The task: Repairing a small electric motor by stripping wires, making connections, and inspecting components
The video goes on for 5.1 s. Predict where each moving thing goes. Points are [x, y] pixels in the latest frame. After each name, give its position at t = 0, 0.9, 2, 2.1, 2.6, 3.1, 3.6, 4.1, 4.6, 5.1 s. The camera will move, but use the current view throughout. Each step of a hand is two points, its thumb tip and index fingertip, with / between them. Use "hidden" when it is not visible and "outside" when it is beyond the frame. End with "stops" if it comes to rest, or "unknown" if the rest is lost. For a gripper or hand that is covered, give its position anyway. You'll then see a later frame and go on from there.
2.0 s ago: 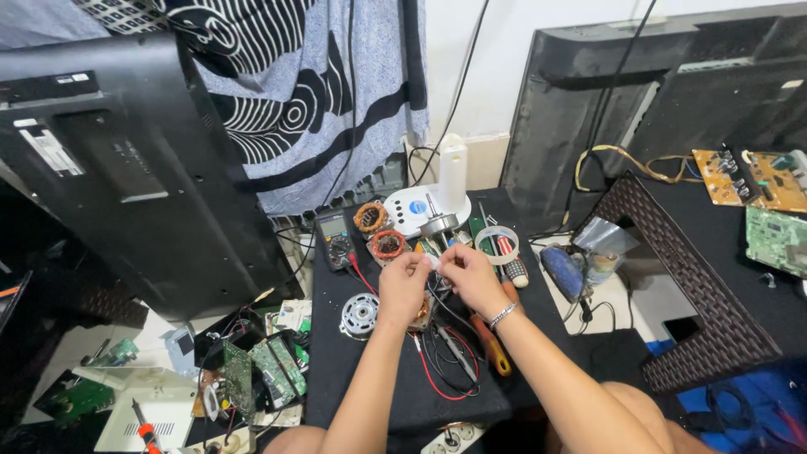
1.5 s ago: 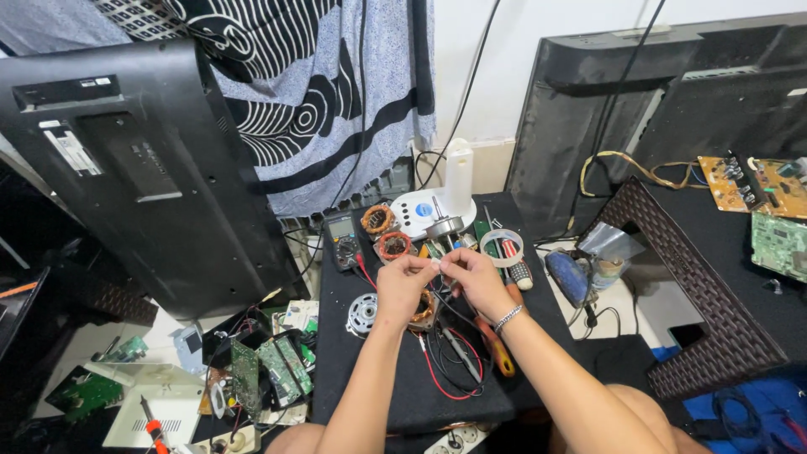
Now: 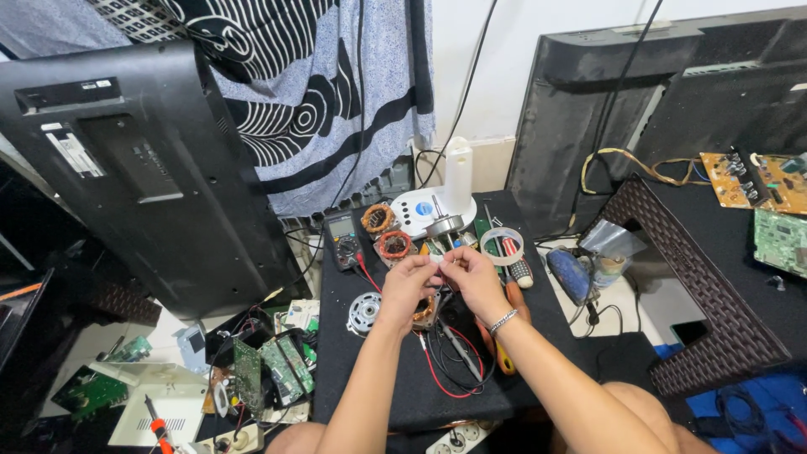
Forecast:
left hand: [436, 266]/[435, 261] [430, 262]/[427, 257] [435, 265]/[425, 265] [434, 266]/[427, 268] [429, 262]/[429, 262] [431, 256]/[434, 254] [428, 255]/[430, 262] [419, 256]/[424, 262] [422, 251]/[431, 256] [426, 255]/[423, 253]
right hand: [441, 263]/[442, 260] [436, 264]/[438, 262] [440, 263]/[438, 266] [441, 262]/[437, 267] [438, 276]/[436, 263] [439, 266]/[438, 270] [441, 264]/[443, 268] [432, 269]/[432, 273] [437, 262]/[434, 265] [438, 262]/[434, 264]

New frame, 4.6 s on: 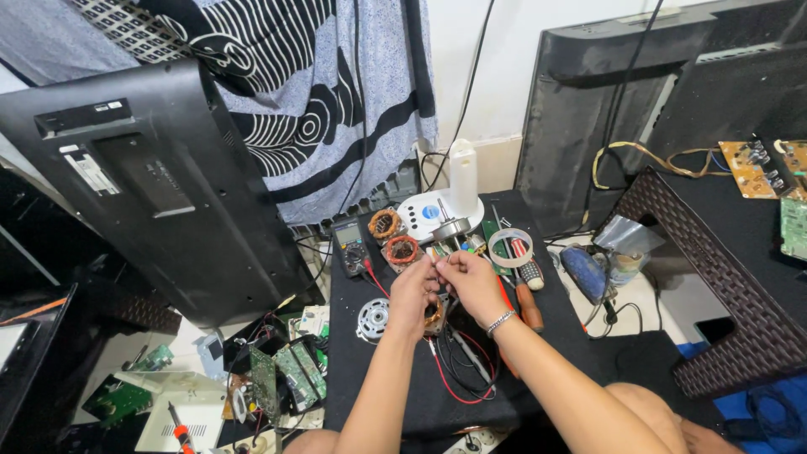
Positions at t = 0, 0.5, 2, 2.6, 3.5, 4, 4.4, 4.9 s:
roll of white tape: [511, 247] [511, 247] [511, 247] [511, 247] [504, 240] [469, 258] [457, 243] [452, 239]
black power cord with spliced wires: [441, 293] [440, 291] [447, 295] [389, 301] [403, 297] [463, 302] [459, 292] [462, 290]
small piece of white tape: [432, 255] [431, 255] [419, 257] [347, 270] [375, 270] hidden hidden hidden
left hand: [427, 256]/[436, 260] [431, 260]/[429, 257] [437, 267]/[436, 269] [370, 273]/[367, 274] [394, 277]/[396, 278] [470, 286]/[464, 289] [462, 272]/[453, 275] [459, 268]/[454, 271]
right hand: [443, 266]/[440, 269] [443, 266]/[440, 268] [450, 258]/[449, 253] [469, 259]/[468, 239] [504, 261]/[504, 253] [486, 271]/[483, 265] [476, 249]/[469, 230] [469, 250]/[468, 245]

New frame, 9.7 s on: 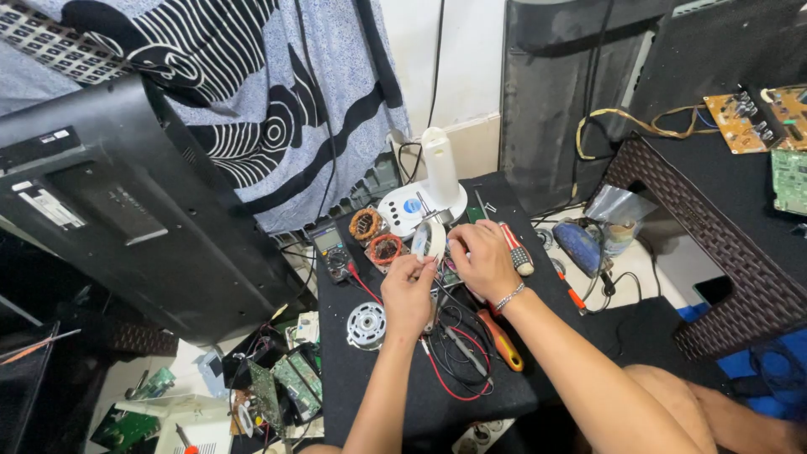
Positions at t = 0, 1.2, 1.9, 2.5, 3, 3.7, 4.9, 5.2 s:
roll of white tape: [430, 240] [431, 242] [427, 244] [426, 242] [431, 250] [420, 253] [473, 229] [490, 239]
left hand: [434, 267]/[432, 264] [437, 267]/[431, 272] [438, 268]/[435, 269] [430, 266]/[429, 265] [418, 259]/[420, 263] [436, 268]/[431, 261] stops
right hand: [451, 239]/[450, 237] [450, 254]/[457, 255] [444, 249]/[447, 250] [443, 251]/[444, 252] [448, 249]/[451, 248] [440, 257]/[442, 254] [470, 251]/[476, 247] [476, 263]/[481, 260]

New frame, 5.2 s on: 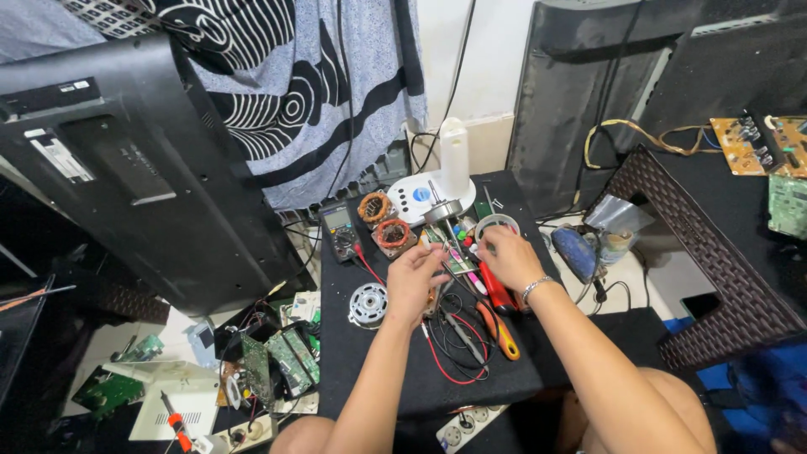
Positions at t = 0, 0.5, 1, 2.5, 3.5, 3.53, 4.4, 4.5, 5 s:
small piece of white tape: hidden [454, 237] [453, 240] hidden hidden hidden [452, 250] stops
left hand: [439, 251]/[440, 245] [446, 253]/[443, 246] [451, 253]/[445, 245] [444, 260]/[444, 258] stops
right hand: [480, 255]/[485, 253] [460, 238]/[461, 233] [453, 240]/[458, 234] [449, 251]/[448, 247] [447, 251]/[451, 251] [447, 250]/[451, 251] [457, 242]/[459, 254] [456, 245]/[457, 253] [452, 250]/[446, 243]

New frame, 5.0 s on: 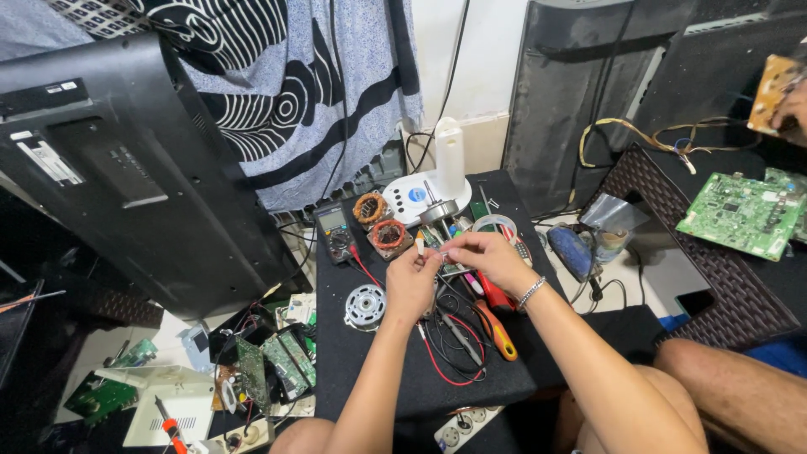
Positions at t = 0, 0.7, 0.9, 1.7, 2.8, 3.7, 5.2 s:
black power cord with spliced wires: [445, 284] [442, 285] [442, 286] [446, 284] [445, 285] [441, 290] [432, 308]
left hand: [439, 260]/[437, 261] [437, 260]/[438, 263] [437, 262]/[433, 261] [440, 262]/[438, 261] [441, 262]/[438, 262] [435, 266]/[434, 263] [422, 290]/[423, 277]
right hand: [449, 252]/[443, 245] [447, 258]/[443, 255] [445, 258]/[446, 254] [455, 251]/[454, 259] [455, 249]/[453, 251] [444, 258]/[444, 259] [426, 277]/[430, 277]

